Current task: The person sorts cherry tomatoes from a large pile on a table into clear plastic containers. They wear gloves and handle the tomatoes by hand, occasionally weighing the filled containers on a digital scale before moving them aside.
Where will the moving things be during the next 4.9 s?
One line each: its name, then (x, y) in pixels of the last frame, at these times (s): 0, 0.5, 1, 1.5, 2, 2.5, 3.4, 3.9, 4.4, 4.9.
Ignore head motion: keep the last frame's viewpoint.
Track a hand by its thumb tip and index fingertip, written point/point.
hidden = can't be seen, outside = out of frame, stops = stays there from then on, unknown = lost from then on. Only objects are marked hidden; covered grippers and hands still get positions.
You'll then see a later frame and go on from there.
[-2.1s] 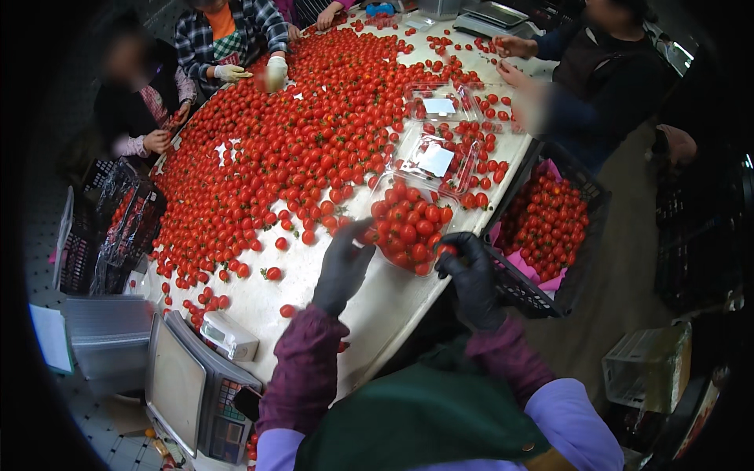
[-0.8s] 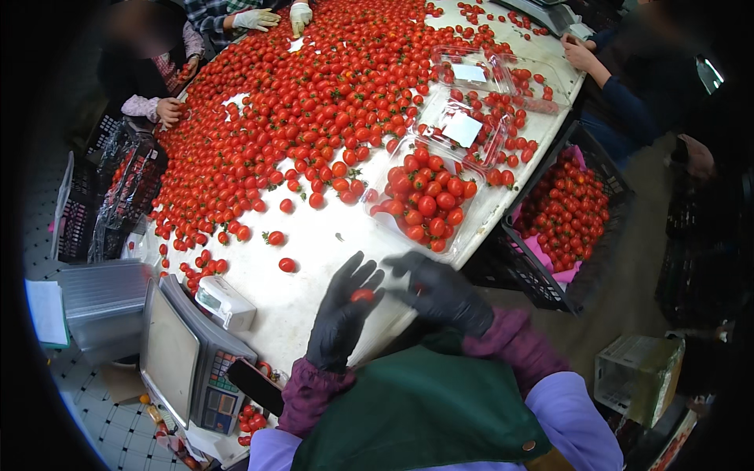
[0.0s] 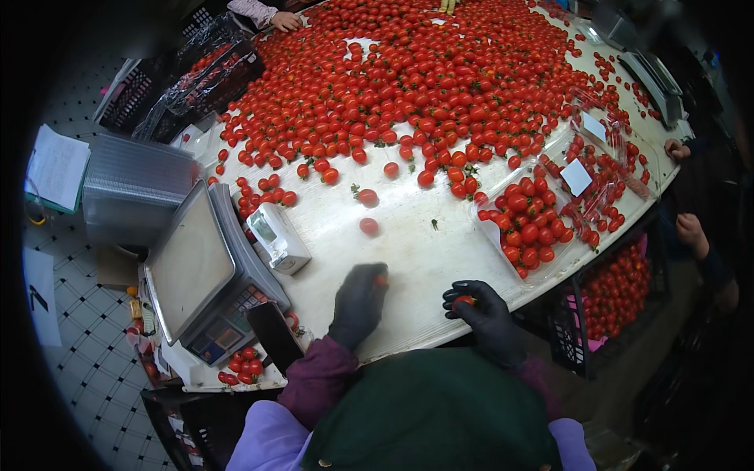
red cherry tomato: (463, 303) (454, 287) (478, 290) (437, 304) hidden hidden (545, 315) (451, 292) stops
red cherry tomato: (425, 179) (425, 179) (425, 179) (425, 179) (486, 193) (531, 203) hidden hidden hidden hidden
red cherry tomato: hidden hidden hidden hidden (426, 178) (426, 178) (426, 178) (433, 162) (439, 172) hidden
left hand: (379, 285)/(380, 266) (416, 283)/(426, 245) (393, 187)/(385, 176) (404, 168)/(407, 155) (492, 208)/(491, 184) (540, 204)/(538, 195) (409, 195)/(406, 181) (438, 171)/(440, 164) (440, 183)/(441, 170) (448, 199)/(449, 185)
right hand: (459, 304)/(455, 289) (462, 289)/(457, 284) (477, 292)/(475, 274) (433, 288)/(427, 286) (430, 286)/(421, 283) (421, 286)/(416, 274) (534, 302)/(533, 282) (436, 292)/(432, 283) stops

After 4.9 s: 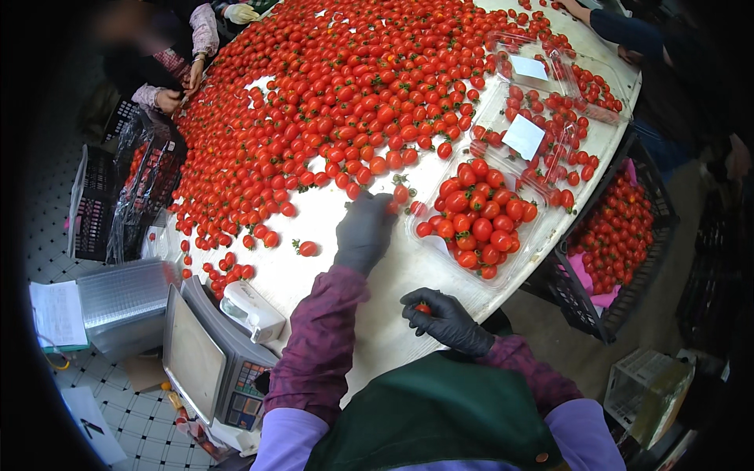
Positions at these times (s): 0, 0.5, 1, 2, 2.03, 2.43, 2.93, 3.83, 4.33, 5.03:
left hand: (394, 215)/(389, 200) (463, 233)/(478, 203) (446, 211)/(467, 181) (376, 189)/(369, 165) (367, 186)/(358, 165) (384, 181)/(363, 158) (367, 181)/(356, 164) (500, 205)/(504, 186) (499, 226)/(503, 195) (477, 265)/(499, 248)
right hand: (408, 314)/(403, 305) (405, 314)/(400, 303) (403, 315)/(401, 303) (410, 315)/(403, 305) (410, 315)/(403, 305) (410, 311)/(404, 300) (398, 304)/(394, 299) stops

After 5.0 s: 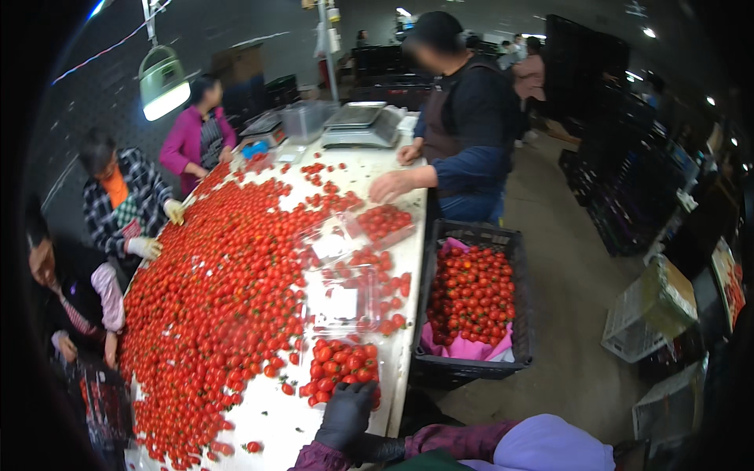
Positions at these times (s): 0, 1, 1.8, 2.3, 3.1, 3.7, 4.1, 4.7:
red cherry tomato: hidden hidden (359, 441) (359, 442) (356, 443) (432, 405) (356, 447) (360, 444)
cherry tomato with green stem: (253, 447) (253, 447) (253, 447) (253, 447) (253, 447) (302, 426) hidden hidden
red cherry tomato: hidden hidden (209, 435) (209, 435) (209, 435) (209, 435) (220, 445) (236, 435)
left hand: (367, 402)/(373, 383) (237, 398)/(212, 390) (282, 430)/(258, 411) (266, 422)/(253, 419) (295, 447)/(281, 429) (302, 431)/(293, 426) (238, 439)/(233, 433) (267, 420)/(266, 417)
right hand: (337, 453)/(336, 455) (344, 455)/(335, 451) (351, 450)/(346, 447) (351, 450)/(346, 447) (346, 449)/(339, 446) (425, 393)/(410, 396) (342, 453)/(338, 451) (348, 452)/(342, 449)

